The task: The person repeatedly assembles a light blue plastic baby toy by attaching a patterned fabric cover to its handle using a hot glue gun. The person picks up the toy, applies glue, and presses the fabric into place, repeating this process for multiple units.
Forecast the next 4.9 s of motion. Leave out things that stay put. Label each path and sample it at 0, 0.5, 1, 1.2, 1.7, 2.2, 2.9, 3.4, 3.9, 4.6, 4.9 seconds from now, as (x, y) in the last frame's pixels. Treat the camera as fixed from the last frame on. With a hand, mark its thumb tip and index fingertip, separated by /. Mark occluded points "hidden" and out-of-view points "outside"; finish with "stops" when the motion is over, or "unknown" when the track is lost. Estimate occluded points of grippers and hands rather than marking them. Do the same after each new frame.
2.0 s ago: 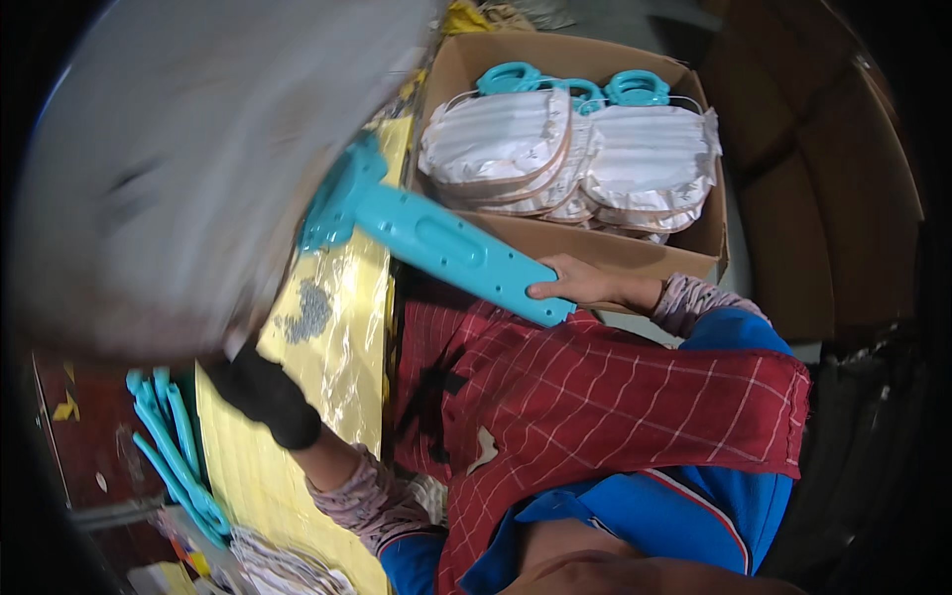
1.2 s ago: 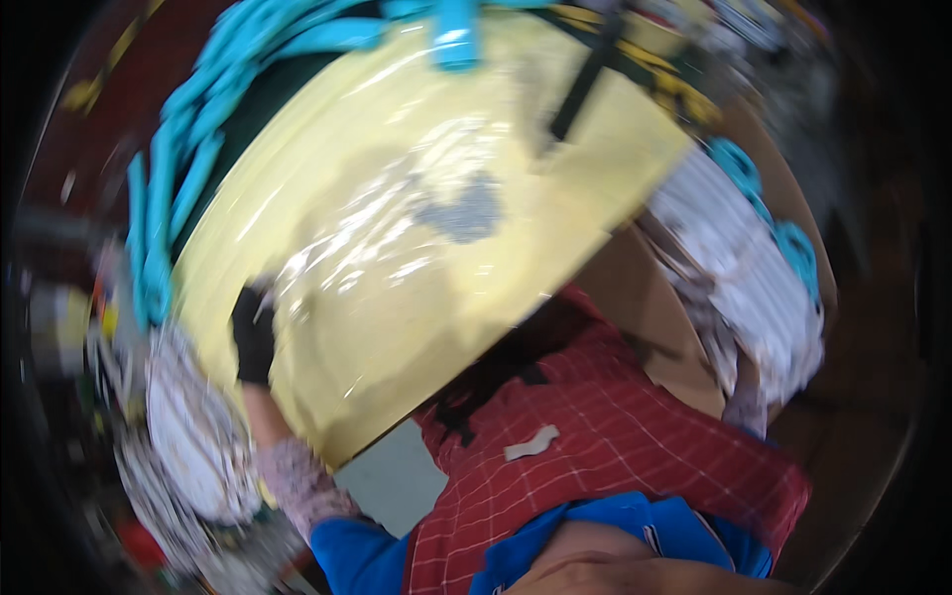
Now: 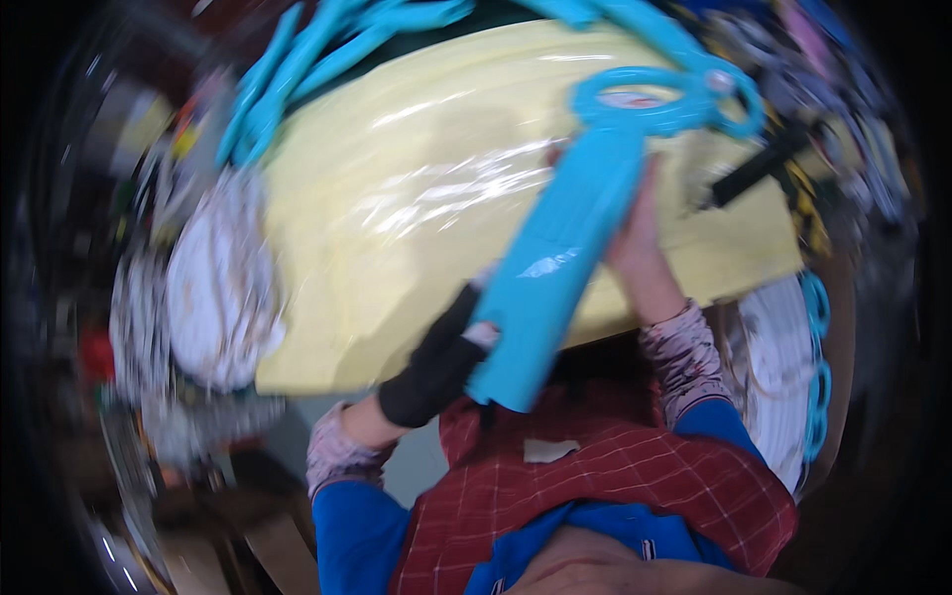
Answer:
light blue plastic ring handle: (583, 201) (673, 147) (649, 278) (648, 282) (635, 282) (553, 310) (551, 349) (536, 363) (552, 330) (555, 321) (555, 321)
white patterned fabric cover: (208, 290) (193, 307) (354, 277) (459, 248) (434, 247) (423, 214) (465, 207) (488, 196) (430, 209) stops
left hand: (489, 326)/(483, 264) (242, 310)/(235, 308) (456, 323)/(453, 277) (543, 324)/(540, 304) (556, 318)/(555, 300) (497, 328)/(498, 291) (514, 263)/(500, 263) (505, 249)/(491, 256) (536, 220)/(529, 218) (531, 165)/(536, 150) (445, 333)/(428, 322)
right hand: (662, 150)/(576, 136) (696, 204)/(633, 196) (652, 288)/(638, 278) (648, 282)/(640, 282) (622, 286)/(628, 266) (573, 237)/(570, 216) (551, 288)/(570, 266) (542, 290)/(563, 287) (572, 211)/(570, 208) (592, 198)/(588, 188) (555, 236)/(553, 228)

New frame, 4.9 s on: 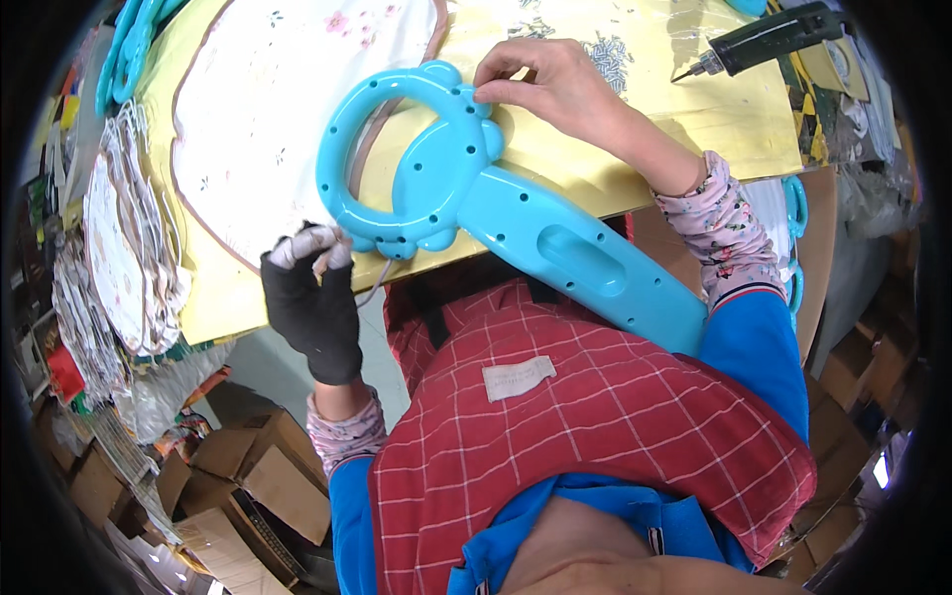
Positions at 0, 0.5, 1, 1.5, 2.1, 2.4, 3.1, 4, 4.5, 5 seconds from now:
light blue plastic ring handle: (495, 205) (495, 205) (495, 205) (533, 214) (526, 211) (525, 213) (497, 219) (517, 194) (517, 194) (624, 146)
white patterned fabric cover: (275, 112) (275, 112) (275, 112) (275, 112) (275, 112) (275, 112) (275, 112) (304, 74) outside hidden
black electric screwdriver: (771, 40) (771, 40) (771, 40) (751, 18) (646, 1) outside (273, 336) (760, 12) (783, 36) (783, 36)
left hand: (344, 247)/(316, 240) (402, 262)/(393, 256) (464, 265)/(447, 233) (555, 240)/(600, 226) (562, 251)/(602, 226) (562, 253)/(599, 228) (559, 205)/(550, 163) (269, 220)/(255, 196) (229, 248)/(176, 228) (238, 96)/(217, 73)
right hand: (485, 92)/(481, 81) (491, 91)/(487, 78) outside outside (751, 137)/outside (626, 78)/outside (404, 318)/(322, 182) (765, 14)/(771, 7) outside/(553, 13) (632, 293)/(622, 267)

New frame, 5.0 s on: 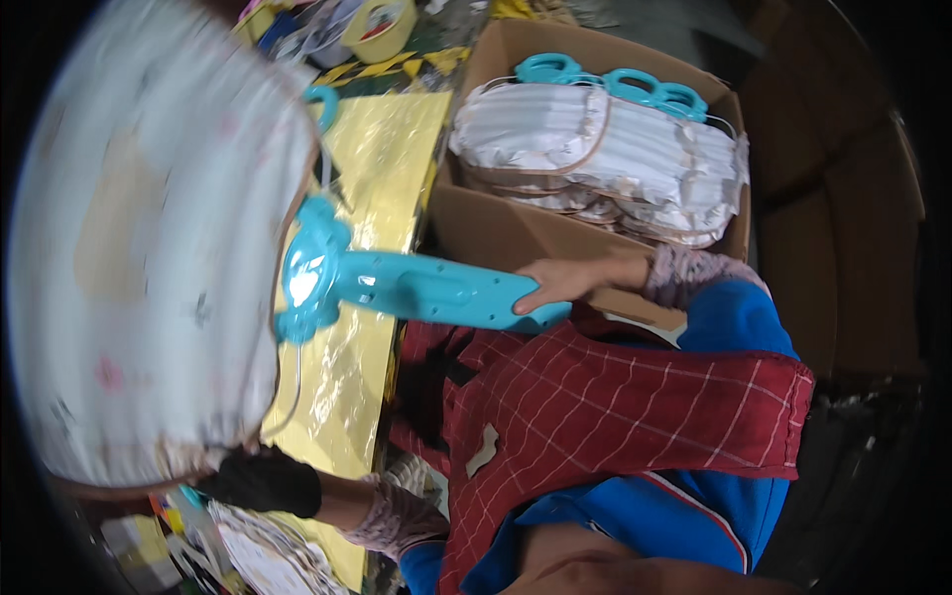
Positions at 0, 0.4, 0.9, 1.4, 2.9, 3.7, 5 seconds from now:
light blue plastic ring handle: (379, 280) (558, 65) hidden hidden hidden hidden hidden
white patterned fabric cover: (156, 253) (592, 171) (561, 142) hidden hidden hidden hidden
light blue plastic ring handle: (179, 337) (179, 337) (180, 346) (201, 476) (368, 319) (351, 332) (363, 419)
white patterned fabric cover: hidden hidden (273, 584) (273, 584) (293, 445) (285, 444) (256, 404)
left hand: (219, 441)/(209, 439) (323, 289)/(305, 239) (258, 360)/(237, 335) (272, 579)/(264, 563) (401, 414)/(381, 395) (400, 443)/(378, 435) (300, 376)/(311, 392)
right hand: (518, 312)/(513, 302) (613, 207)/(603, 212) (570, 187)/(560, 190) (280, 342)/(240, 343) (371, 306)/(389, 303) (357, 332)/(367, 325) (340, 367)/(337, 353)

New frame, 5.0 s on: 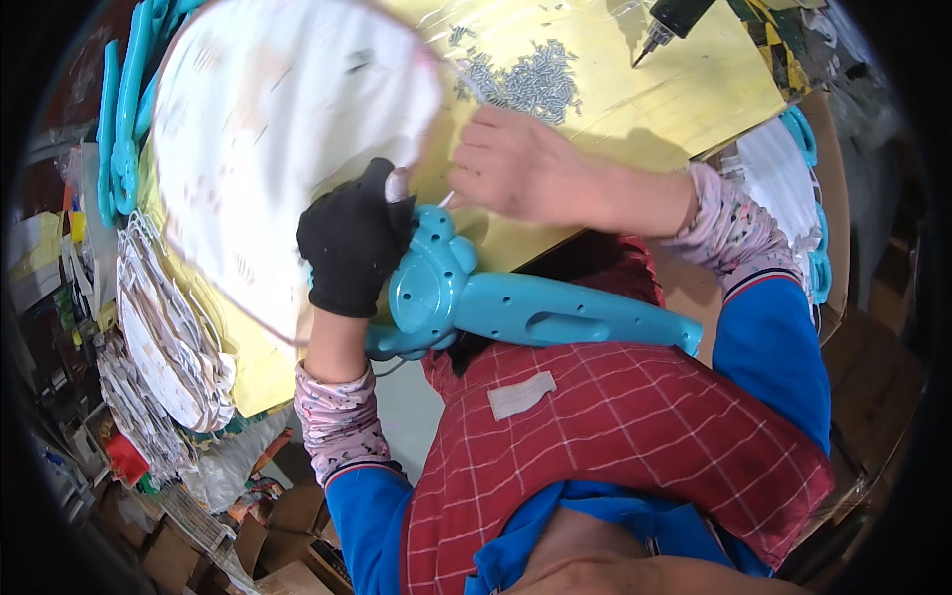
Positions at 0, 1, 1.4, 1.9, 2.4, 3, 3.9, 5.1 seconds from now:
light blue plastic ring handle: (479, 302) (494, 247) (494, 247) (494, 247) (520, 233) (509, 232) (538, 212) (564, 136)
white patterned fabric cover: (283, 149) (298, 160) (298, 160) (298, 160) (298, 160) (298, 160) (298, 160) (562, 92)
black electric screwdriver: (677, 15) (677, 15) (677, 15) outside (662, 1) (634, 29) (456, 170) outside
left hand: (401, 165)/(389, 187) (327, 245)/(310, 231) (416, 314)/(399, 315) (473, 301)/(445, 265) (542, 248)/(569, 224) (544, 252)/(570, 227) (570, 210)/(577, 184) (371, 271)/(340, 211)
right hand: (461, 190)/(480, 175) (464, 133)/(463, 122) (521, 49)/(499, 37) outside outside (574, 81)/outside (391, 342)/(373, 283) (638, 252)/(621, 228)

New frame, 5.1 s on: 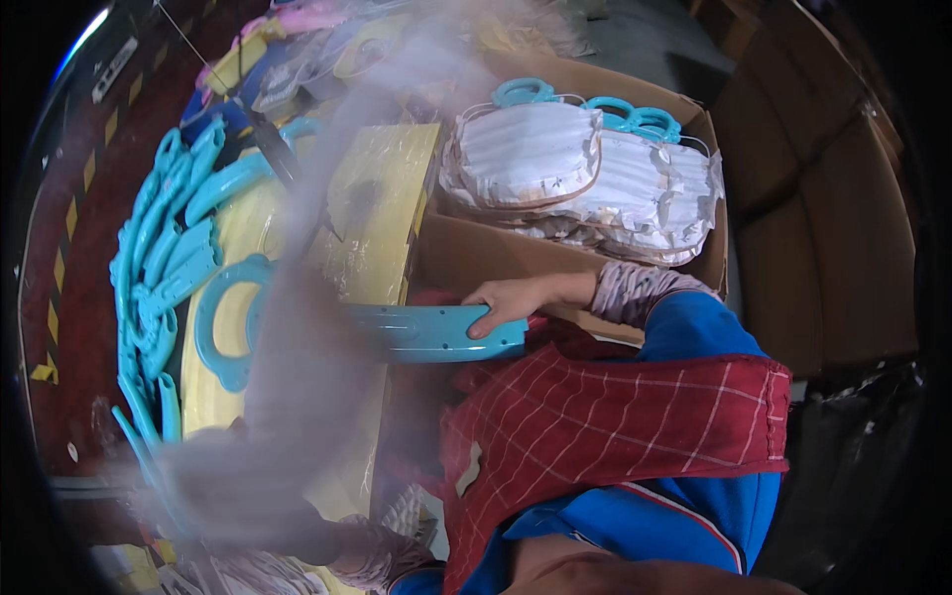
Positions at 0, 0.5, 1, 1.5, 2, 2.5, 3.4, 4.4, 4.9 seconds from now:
light blue plastic ring handle: (364, 330) (595, 74) hidden hidden hidden hidden hidden hidden hidden
white patterned fabric cover: (297, 327) (631, 149) (653, 168) hidden hidden hidden hidden hidden hidden
light blue plastic ring handle: (171, 286) (171, 286) (171, 286) (170, 324) (211, 385) (267, 270) (353, 351) (341, 431) (346, 463)
white patterned fabric cover: hidden hidden outside outside outside outside (249, 486) (250, 468) (235, 447)
left hand: (263, 464)/(239, 444) (343, 430)/(336, 400) (249, 393)/(244, 378) (222, 273)/(207, 264) (314, 461)/(285, 430) outside (370, 462)/(343, 445) (307, 420)/(296, 415) (295, 449)/(306, 470)
right hand: (482, 341)/(477, 335) (602, 188)/(610, 193) (619, 194)/(628, 199) (653, 219)/(656, 224) (291, 320)/(301, 345) (308, 250)/(311, 287) (344, 339)/(368, 344) (322, 361)/(308, 348) (326, 417)/(323, 387)

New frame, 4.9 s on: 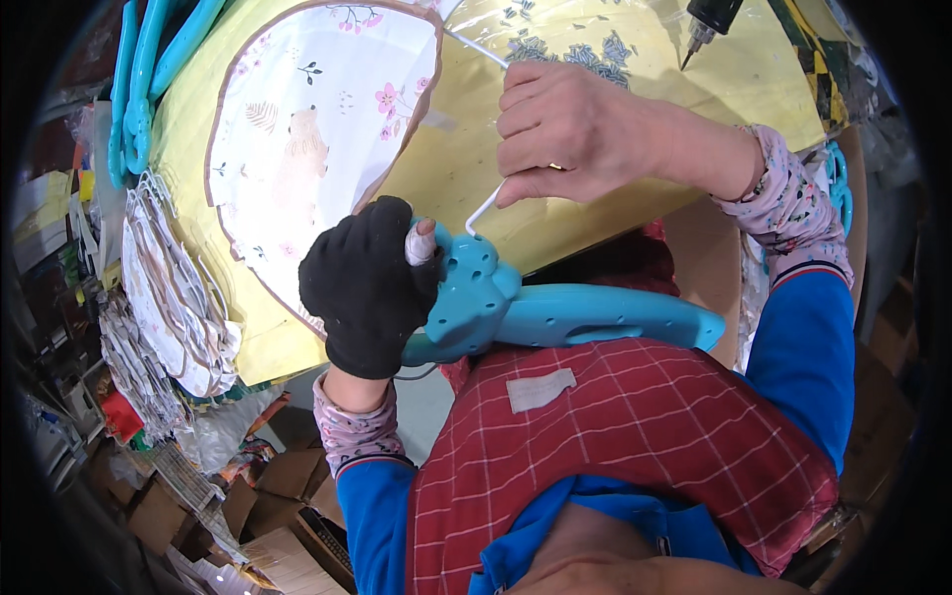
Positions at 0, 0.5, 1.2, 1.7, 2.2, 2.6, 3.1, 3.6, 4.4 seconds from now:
light blue plastic ring handle: (521, 315) (522, 291) (501, 219) (501, 219) (501, 219) (501, 219) (506, 226) (538, 231) (535, 233)
white patterned fabric cover: (309, 141) (261, 194) (255, 109) (246, 121) (263, 217) stops
black electric screwdriver: (711, 15) (711, 15) (711, 15) (711, 15) (711, 15) (711, 15) outside (681, 3) outside
left hand: (427, 212)/(403, 236) (433, 144)/(421, 156) (396, 53)/(416, 29) (398, 50)/(419, 22) (378, 290)/(368, 286) (424, 281)/(412, 276) (526, 249)/(537, 212) (581, 262)/(611, 242) (580, 262)/(608, 237)
right hand: (510, 204)/(542, 165) (494, 157)/(501, 141) (533, 30)/(531, 27) (538, 65)/(534, 62) (490, 105)/(475, 95) outside outside (659, 54)/outside (492, 64)/(456, 6)

